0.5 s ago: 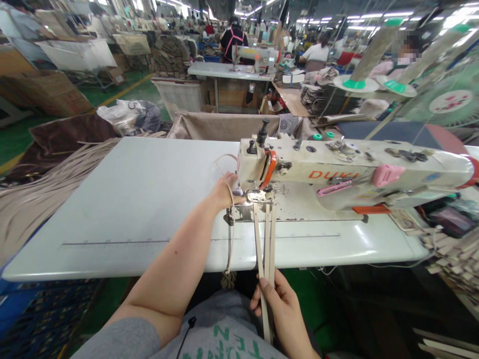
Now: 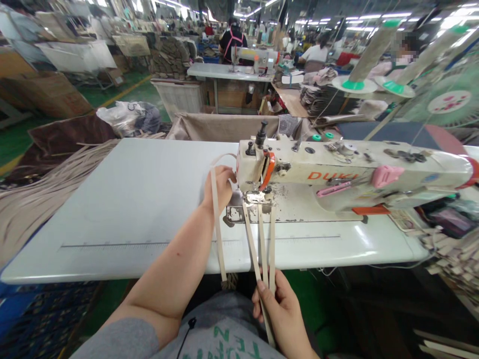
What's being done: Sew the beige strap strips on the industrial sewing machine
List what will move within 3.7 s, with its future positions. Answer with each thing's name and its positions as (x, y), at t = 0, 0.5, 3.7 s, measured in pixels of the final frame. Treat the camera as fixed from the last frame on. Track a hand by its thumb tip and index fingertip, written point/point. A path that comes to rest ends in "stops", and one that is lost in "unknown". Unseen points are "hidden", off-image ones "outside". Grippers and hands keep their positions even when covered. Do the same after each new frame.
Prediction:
right hand: (259, 275)/(257, 274) (253, 265)/(256, 270) (261, 274)/(259, 268)

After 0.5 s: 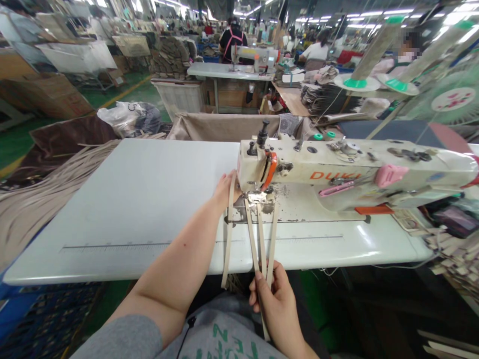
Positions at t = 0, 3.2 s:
right hand: (256, 266)/(258, 271) (263, 275)/(261, 269)

